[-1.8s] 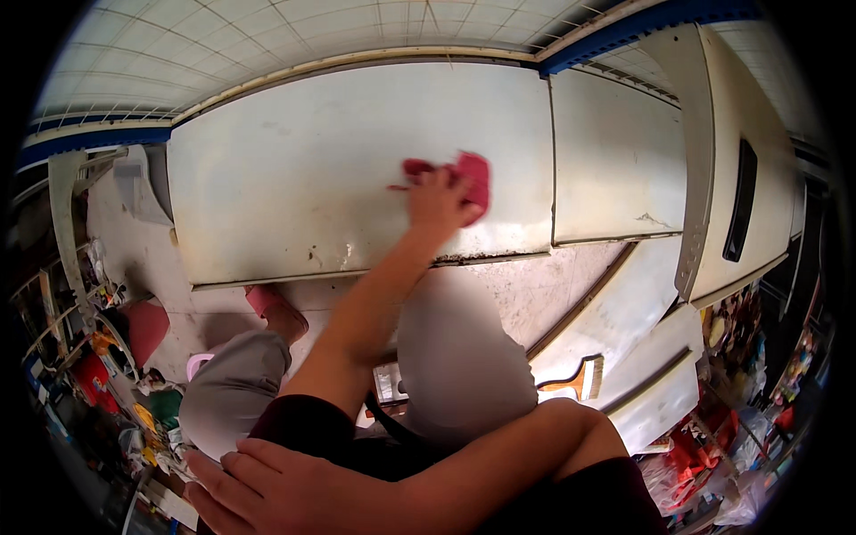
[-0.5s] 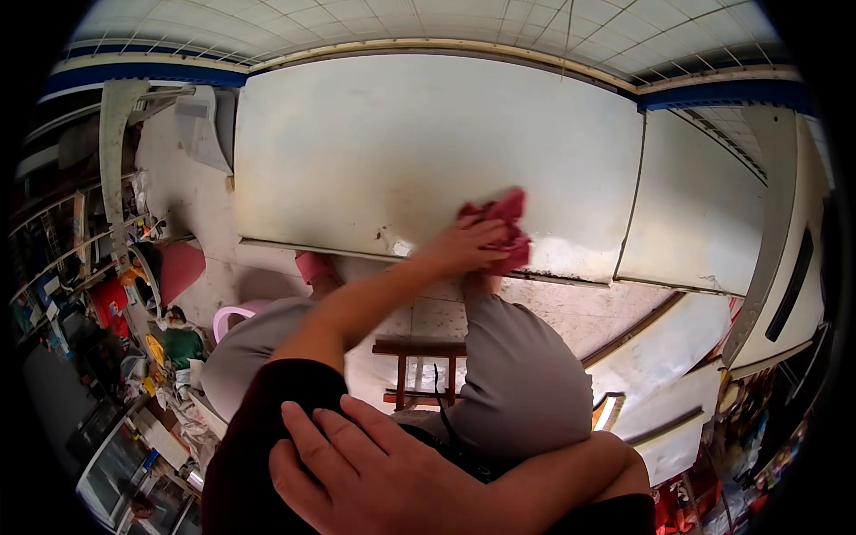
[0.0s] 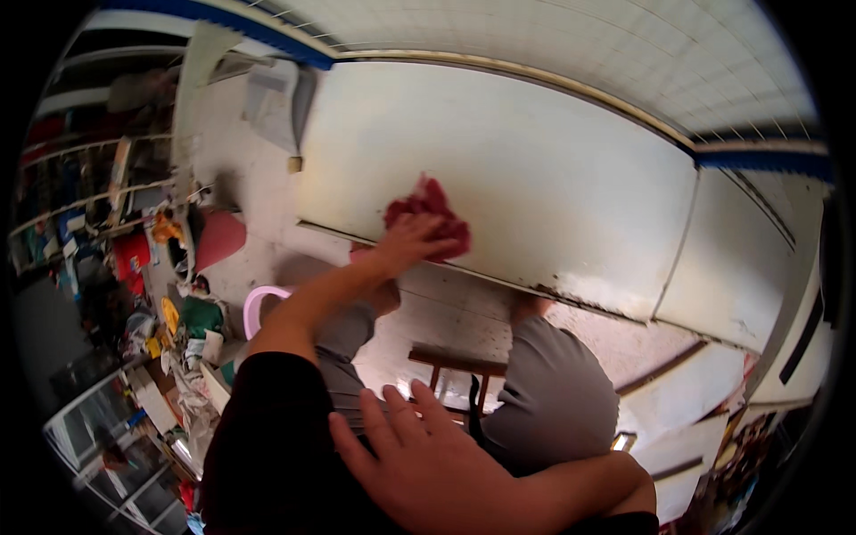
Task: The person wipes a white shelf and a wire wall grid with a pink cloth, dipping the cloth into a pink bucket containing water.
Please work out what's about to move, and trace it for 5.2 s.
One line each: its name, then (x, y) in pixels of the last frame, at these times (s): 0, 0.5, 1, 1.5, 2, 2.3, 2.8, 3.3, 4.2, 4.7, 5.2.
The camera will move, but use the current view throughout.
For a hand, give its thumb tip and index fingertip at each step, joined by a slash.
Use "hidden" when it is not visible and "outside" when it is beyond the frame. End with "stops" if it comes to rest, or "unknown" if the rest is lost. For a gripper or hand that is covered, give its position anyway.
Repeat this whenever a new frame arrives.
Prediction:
pink cloth: (428, 219) (278, 212) (361, 165) (368, 167) (486, 129) (365, 91) (377, 75) (435, 110) (439, 170) (424, 22) outside
left hand: (426, 251)/(450, 241) (298, 224)/(295, 219) (352, 167)/(349, 158) (383, 181)/(385, 154) (505, 152)/(509, 128) (382, 95)/(372, 76) (394, 82)/(388, 63) (461, 125)/(452, 98) (442, 185)/(445, 168) outside outside
right hand: (366, 469)/(351, 424) (356, 424)/(342, 373) (358, 428)/(342, 378) (385, 423)/(368, 367) (387, 386)/(367, 330) (391, 379)/(372, 320) (392, 360)/(376, 301) (378, 368)/(363, 315) (373, 395)/(368, 356) (357, 358)/(346, 311) (394, 363)/(396, 338)

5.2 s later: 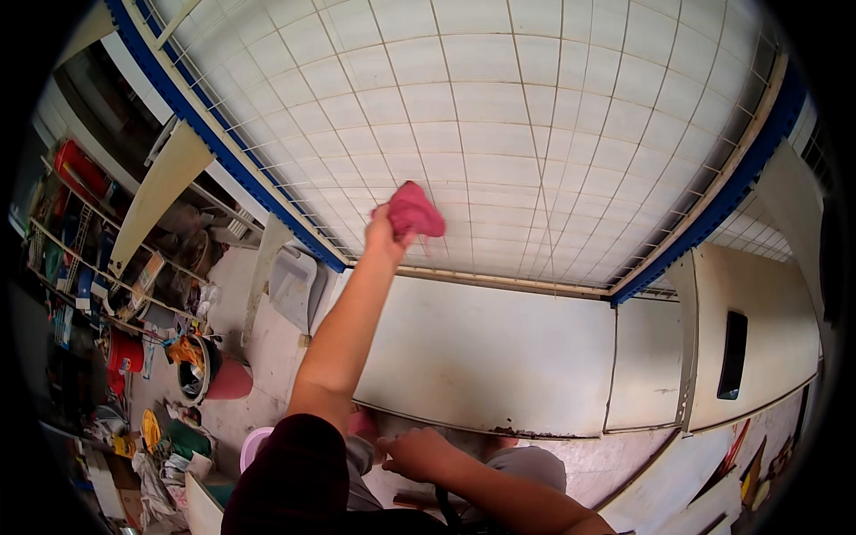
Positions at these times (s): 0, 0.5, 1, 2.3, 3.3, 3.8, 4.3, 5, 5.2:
pink cloth: (413, 213) (452, 171) (484, 195) (343, 179) (532, 153) (340, 134) (353, 109) (260, 140) (346, 79)
left hand: (386, 202)/(395, 202) (468, 172)/(443, 160) (486, 184)/(473, 183) (342, 169)/(334, 171) (542, 159)/(524, 134) (355, 126)/(338, 123) (337, 95)/(326, 99) (253, 132)/(237, 131) (359, 72)/(338, 68)
right hand: (385, 464)/(387, 450) (388, 470)/(393, 463) (360, 461)/(357, 450) (413, 458)/(415, 440) (398, 452)/(400, 449) (396, 456)/(394, 437) (393, 450)/(390, 432) stops

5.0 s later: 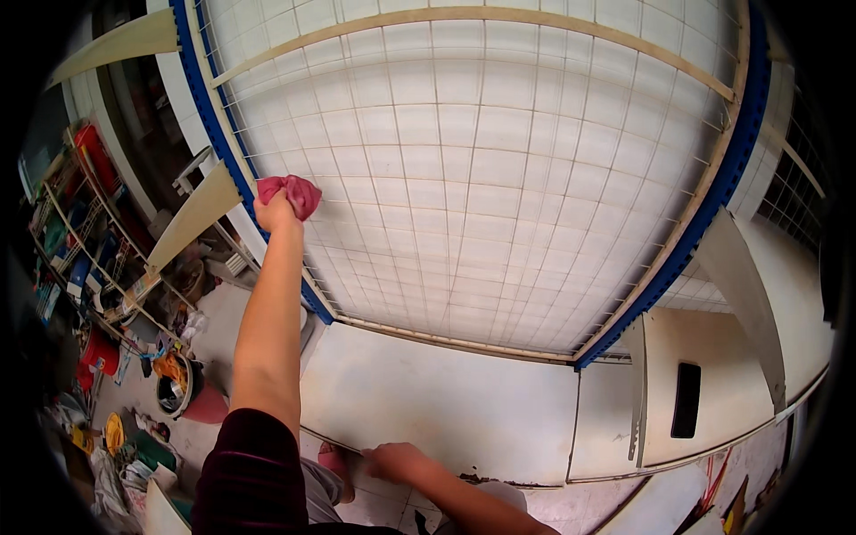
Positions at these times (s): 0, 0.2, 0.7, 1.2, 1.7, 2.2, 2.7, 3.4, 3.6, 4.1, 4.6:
pink cloth: (290, 195) (371, 162) (313, 146) (451, 111) (416, 127) (428, 156) (410, 258) (397, 220) (399, 275) (410, 246) (435, 284)
left hand: (286, 188)/(272, 183) (382, 159)/(366, 151) (306, 141)/(291, 132) (470, 125)/(462, 99) (430, 136)/(422, 120) (427, 142)/(415, 125) (414, 272)/(419, 262) (403, 234)/(402, 220) (402, 291)/(402, 280) (414, 243)/(405, 229) (440, 273)/(433, 267)
right hand: (370, 473)/(368, 458) (371, 475)/(368, 462) (370, 465)/(369, 448) (365, 455)/(363, 437) (370, 466)/(370, 450) (369, 465)/(370, 450) (374, 471)/(378, 460) (382, 467)/(382, 452) (376, 472)/(374, 457) (377, 475)/(378, 463) (382, 465)/(382, 464)

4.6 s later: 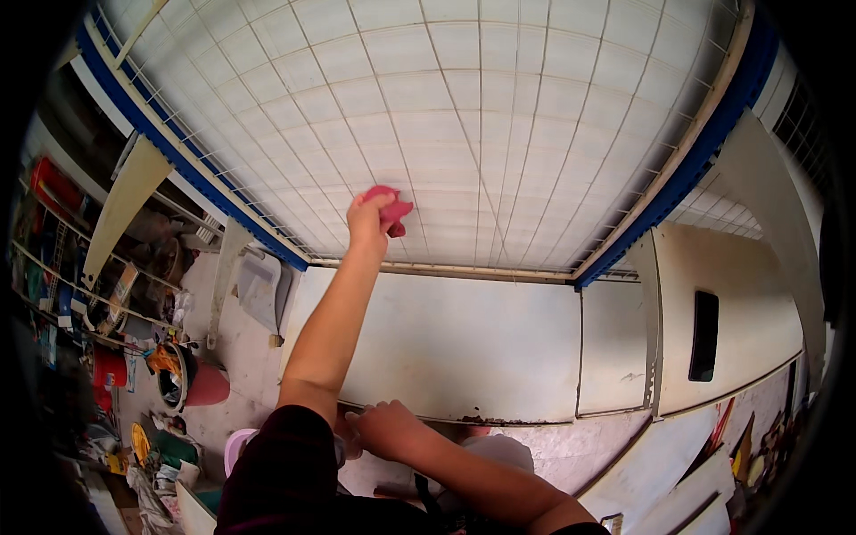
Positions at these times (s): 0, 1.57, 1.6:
pink cloth: (388, 209) (180, 446) (180, 465)
left hand: (391, 195)/(384, 190) (168, 468)/(167, 450) (169, 481)/(168, 463)
right hand: (360, 431)/(361, 429) (330, 460)/(325, 442) (334, 456)/(329, 438)

